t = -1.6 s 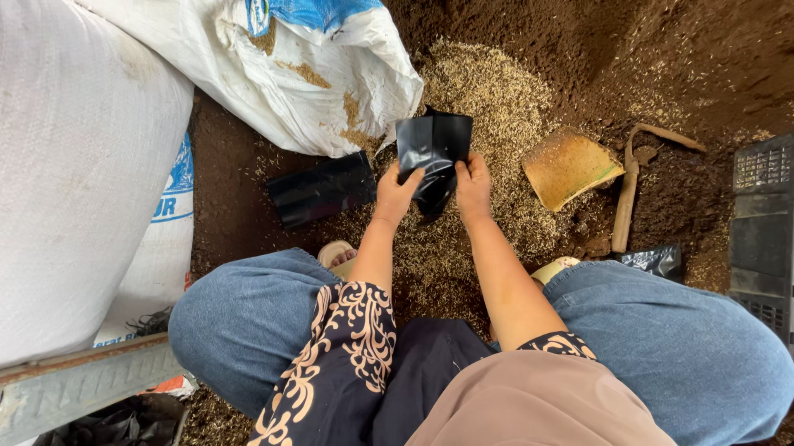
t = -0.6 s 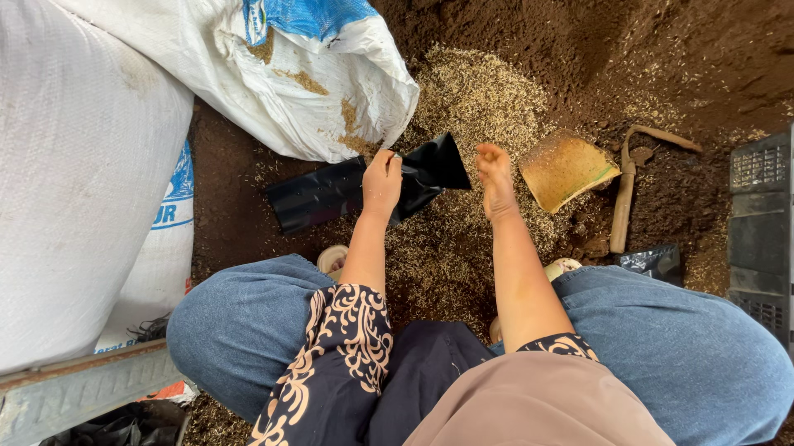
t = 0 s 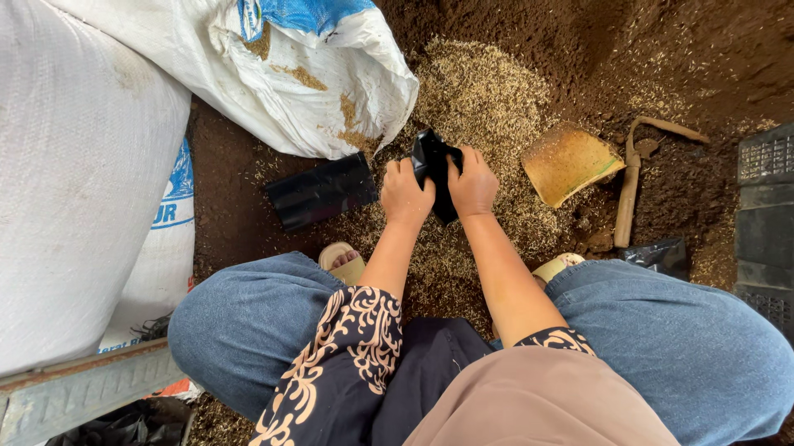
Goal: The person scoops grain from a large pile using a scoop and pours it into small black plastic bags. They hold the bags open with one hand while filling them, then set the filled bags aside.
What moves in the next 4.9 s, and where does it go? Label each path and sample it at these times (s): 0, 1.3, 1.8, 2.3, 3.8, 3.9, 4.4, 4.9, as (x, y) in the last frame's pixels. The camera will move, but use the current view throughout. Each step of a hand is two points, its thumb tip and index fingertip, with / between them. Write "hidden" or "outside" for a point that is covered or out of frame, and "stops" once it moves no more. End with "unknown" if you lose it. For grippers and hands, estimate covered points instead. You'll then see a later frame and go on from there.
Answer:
black plastic bag: (437, 171) (444, 183) (438, 194) (442, 194) (440, 127) stops
yellowish plastic scoop: (569, 164) (569, 164) (569, 164) (569, 164) (500, 158) (501, 158) (485, 153) (499, 157)
left hand: (428, 180)/(411, 167) (407, 184)/(407, 173) (403, 186)/(396, 175) (416, 177)/(413, 165) (401, 153)/(402, 149) stops
right hand: (451, 156)/(457, 154) (490, 178)/(488, 162) (481, 189)/(482, 175) (464, 194)/(481, 167) (521, 144)/(519, 141) (495, 150)/(516, 131) (460, 156)/(509, 133) (478, 157)/(528, 125)

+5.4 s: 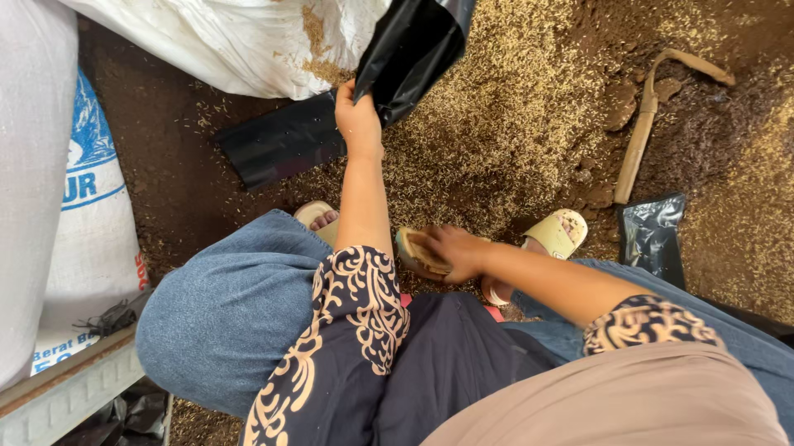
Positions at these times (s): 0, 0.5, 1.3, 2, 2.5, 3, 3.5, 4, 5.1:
black plastic bag: (413, 52) (411, 56) (413, 58) (361, 48) (332, 43) (327, 35) (387, 53) (399, 62) (426, 127)
yellowish plastic scoop: (422, 253) (452, 118) (506, 146) (386, 210) (434, 52) (384, 120) (528, 19) (547, 25) (563, 109)
left hand: (366, 85)/(367, 81) (364, 88)/(363, 81) (368, 88)/(368, 82) (317, 69)/(320, 65) (299, 71)/(299, 66) (297, 73)/(296, 68) (339, 82)/(331, 76) (359, 90)/(342, 81) (398, 94)/(394, 98)
right hand: (443, 279)/(408, 235) (466, 148)/(453, 87) (514, 169)/(479, 124) (398, 239)/(378, 187) (441, 88)/(435, 8) (378, 136)/(390, 94) (536, 23)/outside (540, 58)/outside (442, 115)/(432, 100)

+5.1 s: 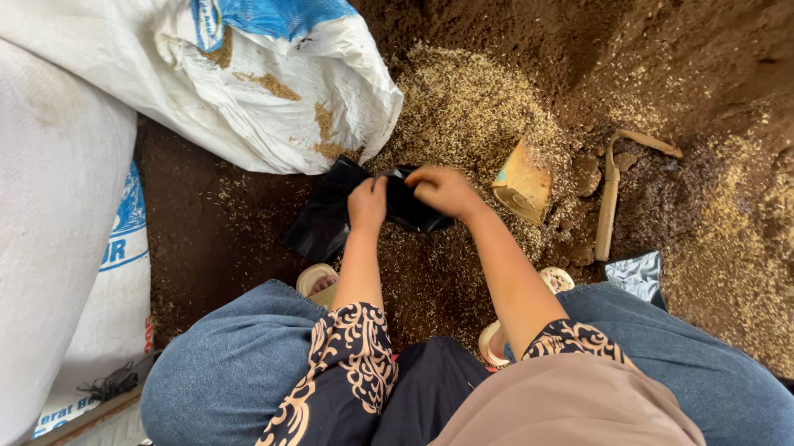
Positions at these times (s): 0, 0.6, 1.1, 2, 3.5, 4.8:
black plastic bag: (409, 202) (409, 184) (403, 155) (403, 165) (446, 166) (450, 171)
yellowish plastic scoop: (524, 182) (520, 185) (529, 173) (512, 164) (491, 145) (522, 142)
left hand: (383, 177)/(381, 180) (361, 166)/(363, 173) (351, 155)/(361, 157) (352, 150)/(361, 156) (461, 182)/(444, 169) (419, 164)/(420, 163)
right hand: (422, 192)/(413, 180) (550, 194)/(540, 194) (538, 180)/(573, 160) (511, 162)/(509, 160) (474, 136)/(532, 100) (525, 143)/(543, 139)

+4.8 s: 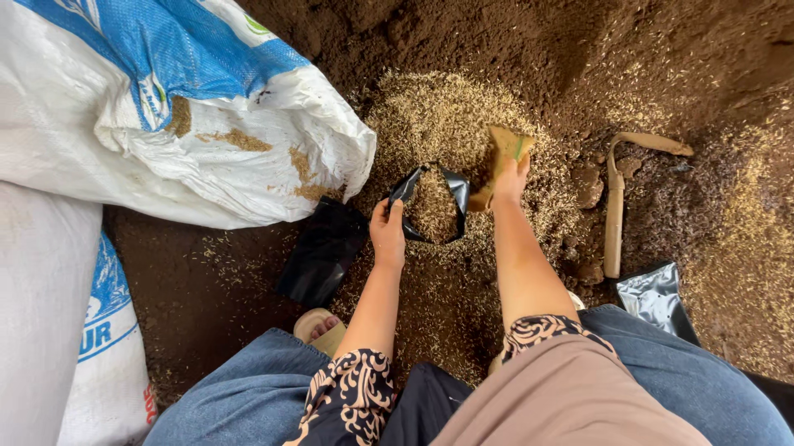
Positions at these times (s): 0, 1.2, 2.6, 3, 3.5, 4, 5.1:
black plastic bag: (429, 204) (401, 192) (429, 202) (441, 194) (441, 195) (452, 192) (466, 200)
yellowish plastic scoop: (502, 164) (427, 185) (535, 169) stops
left hand: (397, 201)/(399, 200) (408, 210)/(403, 195) (391, 194)/(388, 186) (403, 204)/(383, 196) (402, 200)/(391, 201) (417, 205)/(411, 203) (420, 227)/(417, 199)
right hand: (507, 165)/(526, 156) (416, 170)/(463, 149) (471, 179)/(475, 178) (475, 185)/(494, 183) (475, 191)/(498, 177) (457, 198)/(448, 199) (460, 187)/(477, 183)

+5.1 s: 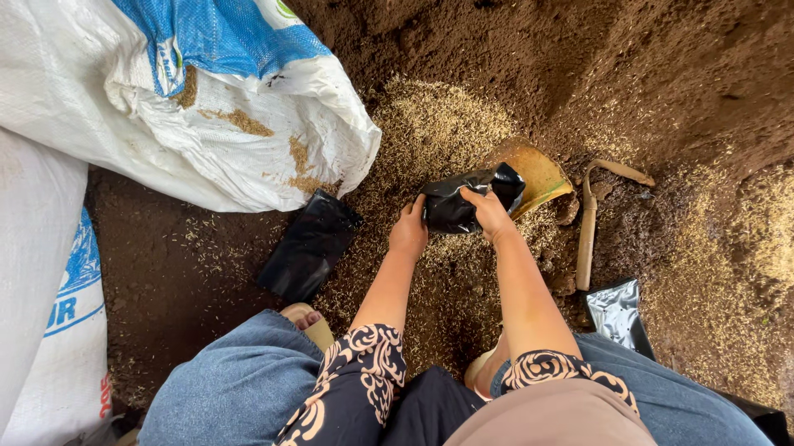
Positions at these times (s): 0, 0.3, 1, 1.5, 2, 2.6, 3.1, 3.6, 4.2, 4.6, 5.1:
black plastic bag: (465, 201) (464, 199) (458, 197) (470, 196) (440, 195) (494, 177) (453, 201) (468, 198) (470, 212) (471, 215) (492, 216)
left hand: (420, 223)/(419, 196) (420, 201)/(406, 191) (412, 174)/(409, 177) (474, 196)/(441, 191) (396, 209)/(394, 218) (469, 177)/(467, 152) (437, 233)/(428, 237) (440, 172)/(435, 164) (467, 242)/(465, 242) (430, 190)/(442, 186) (471, 212)/(467, 187)
right hand: (462, 187)/(474, 187) (469, 187)/(468, 188) (438, 183)/(435, 194) (512, 189)/(518, 187) (484, 175)/(483, 175) (489, 200)/(510, 206) (490, 188)/(495, 179) (453, 197)/(442, 188) (444, 210)/(446, 193) (447, 208)/(450, 190) (461, 206)/(460, 195)

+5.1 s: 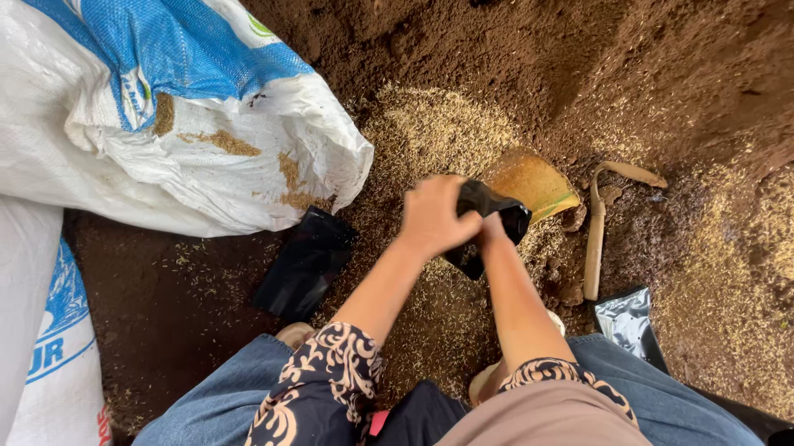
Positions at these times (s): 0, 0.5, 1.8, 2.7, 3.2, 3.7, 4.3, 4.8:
black plastic bag: (486, 223) (481, 213) (438, 217) (445, 210) (473, 212) (444, 226) (447, 238) (440, 249)
left hand: (461, 222)/(457, 196) (449, 191)/(452, 186) (409, 243)/(409, 246) (411, 216)/(401, 212) (454, 195)/(454, 194) (445, 266)/(448, 263) (418, 207)/(415, 204) (418, 220)/(421, 209)
right hand: (455, 211)/(454, 200) (430, 227)/(431, 204) (461, 184)/(469, 164) (487, 187)/(497, 171) (442, 217)/(447, 191) (433, 259)/(431, 244) (514, 219)/(505, 221) (433, 200)/(438, 198)

